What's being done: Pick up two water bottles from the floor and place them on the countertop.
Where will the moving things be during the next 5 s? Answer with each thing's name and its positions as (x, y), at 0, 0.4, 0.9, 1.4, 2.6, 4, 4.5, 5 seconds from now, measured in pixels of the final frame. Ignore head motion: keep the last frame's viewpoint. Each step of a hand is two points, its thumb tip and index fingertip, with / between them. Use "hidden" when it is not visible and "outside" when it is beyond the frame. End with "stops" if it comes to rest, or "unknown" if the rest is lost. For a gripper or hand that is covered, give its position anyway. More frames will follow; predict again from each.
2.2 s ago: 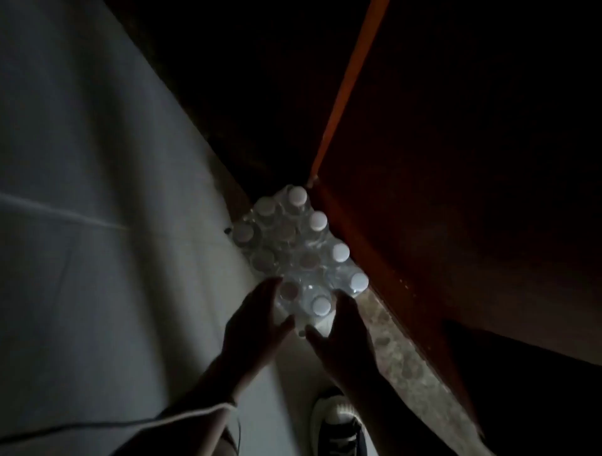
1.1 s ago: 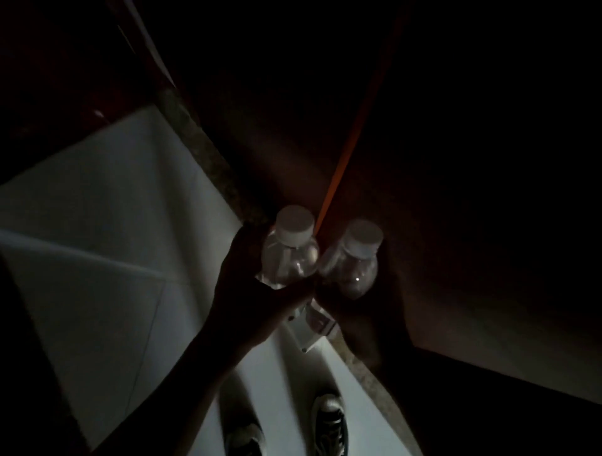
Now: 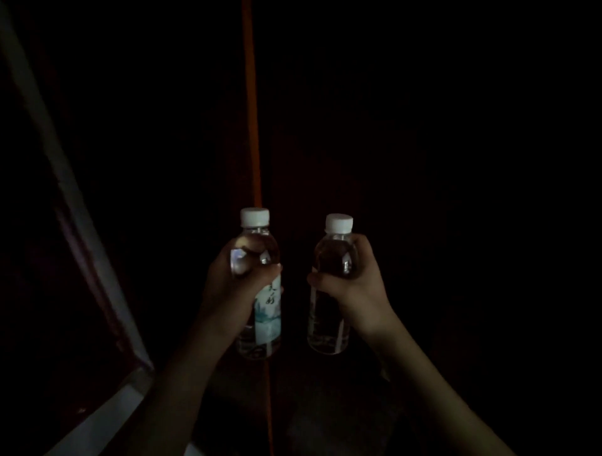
clear water bottle with white cap: (257, 285) (522, 352) hidden hidden hidden hidden hidden hidden
clear water bottle with white cap: (333, 285) outside hidden hidden hidden hidden hidden hidden
left hand: (279, 269)/(273, 252) (568, 346)/(537, 304) unknown
right hand: (311, 281)/(329, 245) outside unknown

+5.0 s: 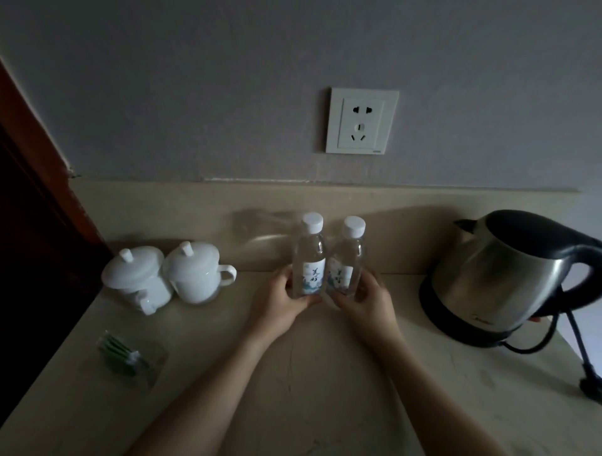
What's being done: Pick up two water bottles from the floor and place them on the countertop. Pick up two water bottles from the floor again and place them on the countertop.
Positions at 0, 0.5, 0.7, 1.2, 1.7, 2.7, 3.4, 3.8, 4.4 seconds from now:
left hand: (324, 298)/(309, 274) (317, 290)/(298, 268) (317, 289)/(299, 267) (286, 308)/(268, 290) unknown
right hand: (329, 293)/(340, 279) (332, 286)/(343, 263) (335, 287)/(348, 264) (328, 284)/(337, 262) unknown

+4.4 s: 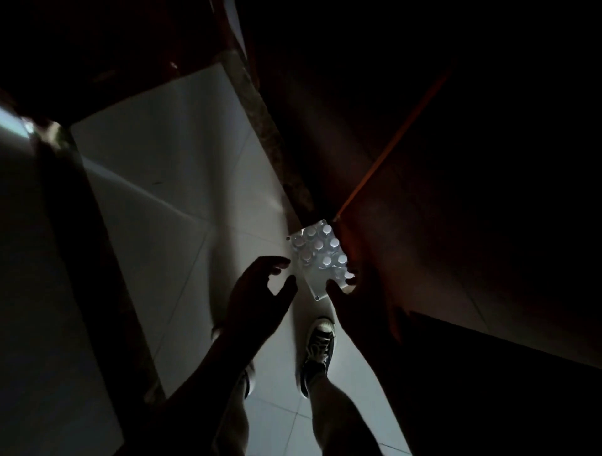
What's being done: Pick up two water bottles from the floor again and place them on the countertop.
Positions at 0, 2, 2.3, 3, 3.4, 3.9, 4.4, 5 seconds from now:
clear water bottle with white cap: (306, 257) outside hidden hidden hidden hidden hidden hidden
clear water bottle with white cap: (325, 262) outside hidden hidden hidden hidden hidden hidden
left hand: (295, 278)/(290, 263) outside unknown
right hand: (327, 282)/(347, 262) (376, 1)/outside unknown

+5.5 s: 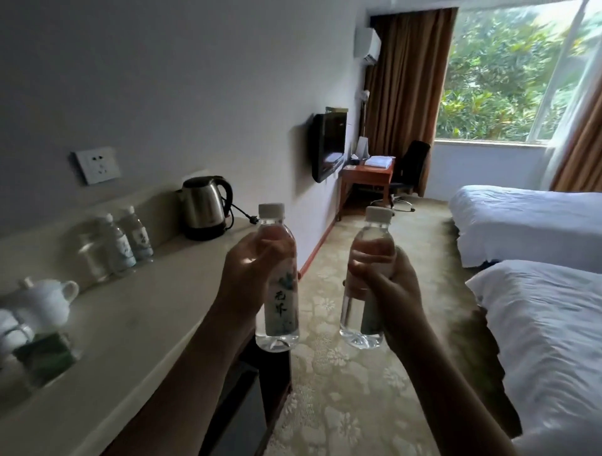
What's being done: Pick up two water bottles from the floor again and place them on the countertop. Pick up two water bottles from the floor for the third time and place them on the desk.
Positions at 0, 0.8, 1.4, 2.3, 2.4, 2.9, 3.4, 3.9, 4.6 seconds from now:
clear water bottle with white cap: (276, 279) (178, 220) (168, 238) (96, 255) (95, 255) (93, 255) (97, 250) hidden hidden
clear water bottle with white cap: (369, 279) (210, 215) (189, 230) (158, 225) (157, 225) (154, 225) (152, 225) hidden hidden
left hand: (290, 247)/(293, 249) (188, 220)/(176, 214) (173, 242)/(153, 240) (120, 276)/(102, 279) (118, 276)/(101, 276) (117, 275)/(96, 276) (138, 272)/(109, 279) outside unknown
right hand: (353, 266)/(363, 249) (199, 222)/(204, 207) (180, 243)/(181, 225) (160, 247)/(160, 236) (158, 247)/(159, 236) (153, 247)/(157, 235) (161, 249)/(169, 243) (76, 381)/(75, 361) unknown

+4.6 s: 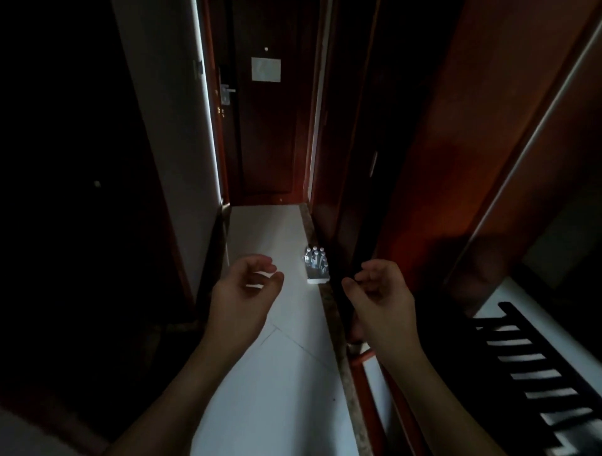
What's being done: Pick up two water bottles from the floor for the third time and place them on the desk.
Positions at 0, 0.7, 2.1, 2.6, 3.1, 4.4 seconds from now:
clear water bottle with white cap: hidden hidden (308, 249) (308, 249) (307, 254) (321, 105)
clear water bottle with white cap: hidden hidden (315, 252) (315, 252) (313, 257) (332, 110)
left hand: (279, 274)/(273, 266) (294, 166)/(293, 157) unknown
right hand: (345, 280)/(358, 270) (327, 164)/(332, 159) unknown

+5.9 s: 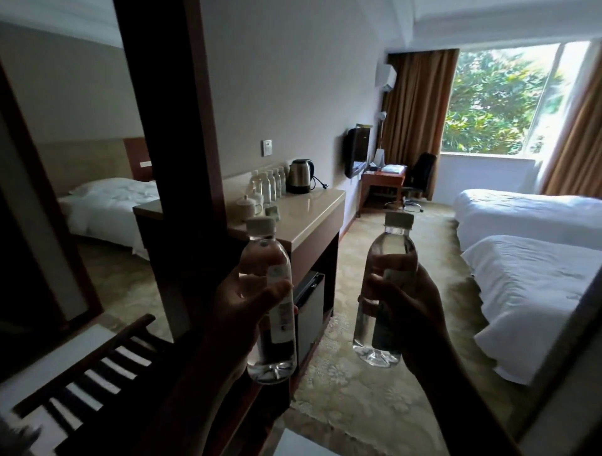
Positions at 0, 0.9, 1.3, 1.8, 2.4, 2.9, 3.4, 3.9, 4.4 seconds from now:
clear water bottle with white cap: (267, 301) (396, 189) (427, 174) (424, 161) (425, 154) (421, 147) (415, 142) stops
clear water bottle with white cap: (387, 291) (448, 195) (464, 173) (450, 164) (446, 155) (437, 149) (427, 144) stops
left hand: (288, 287)/(283, 261) (409, 183)/(407, 178) (437, 166)/(433, 168) (432, 155)/(430, 155) (431, 151)/(431, 149) (425, 145)/(425, 142) (418, 140)/(419, 139) stops
right hand: (360, 282)/(372, 265) (437, 189)/(449, 187) (456, 168)/(463, 169) (444, 160)/(450, 160) (443, 153)/(446, 153) (434, 147)/(436, 148) (425, 142)/(427, 144) stops

